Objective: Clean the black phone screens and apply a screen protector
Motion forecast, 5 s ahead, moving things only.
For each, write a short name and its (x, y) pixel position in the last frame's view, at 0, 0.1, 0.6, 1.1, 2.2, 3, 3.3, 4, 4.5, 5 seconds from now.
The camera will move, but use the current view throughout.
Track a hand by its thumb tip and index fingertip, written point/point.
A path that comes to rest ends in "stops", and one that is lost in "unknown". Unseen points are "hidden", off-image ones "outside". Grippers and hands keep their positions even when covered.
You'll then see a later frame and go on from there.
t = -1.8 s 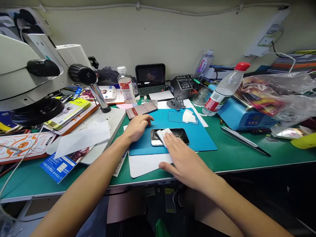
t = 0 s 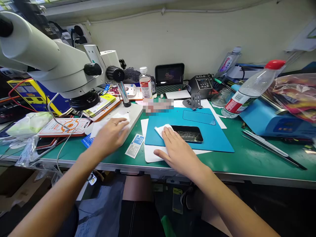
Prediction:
folded white cleaning cloth: (162, 130) (172, 133) (185, 132) (179, 130) (170, 128) (171, 133) (170, 131) (184, 135) (193, 137) (193, 132)
left hand: (130, 131)/(132, 126) (153, 142)/(155, 133) (169, 140)/(170, 124) (154, 127)/(165, 116) (154, 115)/(160, 114) (164, 128)/(166, 127) (168, 130)/(168, 126) (166, 125)/(171, 122) (169, 136)/(172, 124) (171, 140)/(173, 126)
right hand: (155, 151)/(163, 130) (166, 153)/(171, 132) (177, 152)/(180, 131) (171, 151)/(175, 130) (162, 146)/(171, 127) (160, 149)/(169, 132) (156, 150)/(166, 131) (178, 154)/(182, 135) (182, 153)/(190, 133) (185, 149)/(193, 132)

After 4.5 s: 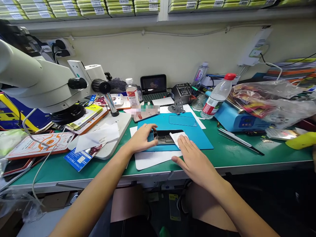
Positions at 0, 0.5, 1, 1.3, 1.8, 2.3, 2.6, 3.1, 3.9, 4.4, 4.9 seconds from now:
folded white cleaning cloth: (178, 138) (177, 133) (179, 135) (183, 145) (189, 147) (187, 143) (196, 133) (192, 133) stops
clear glass screen protector: (183, 121) (183, 121) (183, 121) (183, 121) (184, 122) (183, 121) (182, 120) (172, 120) (170, 124) stops
left hand: (156, 140)/(158, 128) (158, 144)/(160, 130) (170, 131)/(172, 125) (185, 125)/(184, 119) (184, 126)/(183, 119) unknown
right hand: (169, 154)/(175, 135) (172, 150)/(177, 134) (172, 148)/(178, 134) (192, 150)/(185, 149) (212, 137)/(204, 139) (196, 143)/(194, 147) (202, 131)/(199, 134) (186, 126)/(187, 110) (177, 130)/(173, 121) (184, 115)/(182, 123) (183, 115)/(180, 116)

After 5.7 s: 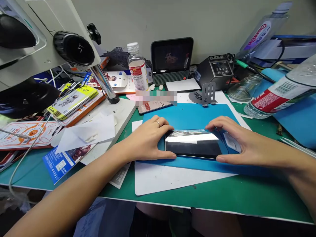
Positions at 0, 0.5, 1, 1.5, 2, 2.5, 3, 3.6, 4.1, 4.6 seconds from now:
clear glass screen protector: (194, 141) (192, 143) (195, 144) (196, 144) (197, 145) (196, 145) (196, 144) (197, 144) (196, 145) (186, 153)
right hand: (214, 156)/(204, 130) (215, 161)/(203, 133) (215, 163)/(203, 134) (216, 166)/(204, 135) (216, 163)/(204, 136) (217, 163)/(204, 135) (217, 162)/(203, 135) (218, 166)/(204, 133) (214, 163)/(206, 137) (239, 134)/(232, 126)

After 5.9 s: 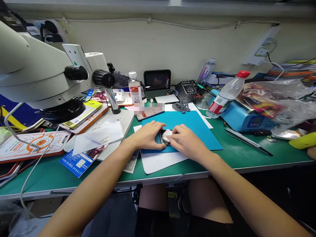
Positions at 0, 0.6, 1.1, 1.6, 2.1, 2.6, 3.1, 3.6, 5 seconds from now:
folded white cleaning cloth: (167, 136) (186, 135) (182, 134) (176, 133) (165, 135) (185, 131) (191, 135) (190, 138) (187, 135)
right hand: (170, 139)/(171, 144) (188, 137)/(183, 138) (183, 137)/(180, 141) (176, 138)/(174, 139) (165, 141)/(164, 141) (177, 140)/(178, 131) (183, 148)/(181, 133) (180, 163)/(177, 136) (182, 160)/(179, 135)

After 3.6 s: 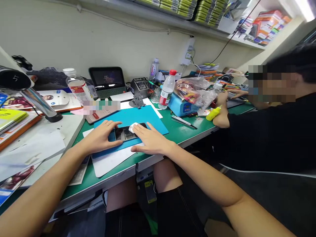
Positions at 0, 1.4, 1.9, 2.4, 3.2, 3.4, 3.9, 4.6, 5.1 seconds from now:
folded white cleaning cloth: (134, 128) (135, 125) (139, 132) (139, 128) (134, 123) (126, 125) (132, 125) (119, 129) (117, 129)
left hand: (122, 141)/(122, 123) (123, 139)/(123, 126) (123, 140)/(123, 126) (123, 139)/(122, 127) (122, 139)/(120, 119) stops
right hand: (128, 151)/(129, 128) (133, 148)/(131, 127) (136, 154)/(134, 131) (136, 147)/(136, 129) (133, 134)/(129, 124) (128, 136)/(125, 126) (131, 134)/(129, 127) (119, 146)/(117, 131) (117, 145)/(117, 133)

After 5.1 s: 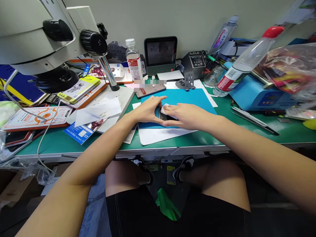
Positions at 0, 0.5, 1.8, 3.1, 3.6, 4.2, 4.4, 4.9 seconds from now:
folded white cleaning cloth: (165, 109) (162, 111) (179, 116) (188, 107) (175, 107) (191, 110) (179, 104) (184, 110)
left hand: (167, 126)/(168, 99) (166, 124)/(167, 97) (167, 114)/(164, 107) (170, 122)/(164, 109) (170, 123)/(165, 110) (164, 101)/(167, 103) (164, 99)/(167, 100) (164, 98)/(167, 99)
right hand: (163, 125)/(163, 115) (160, 127)/(159, 115) (169, 143)/(175, 116) (177, 126)/(187, 109) (158, 122)/(173, 105) (179, 128)/(187, 110) (159, 121)/(175, 105) (177, 130)/(180, 111)

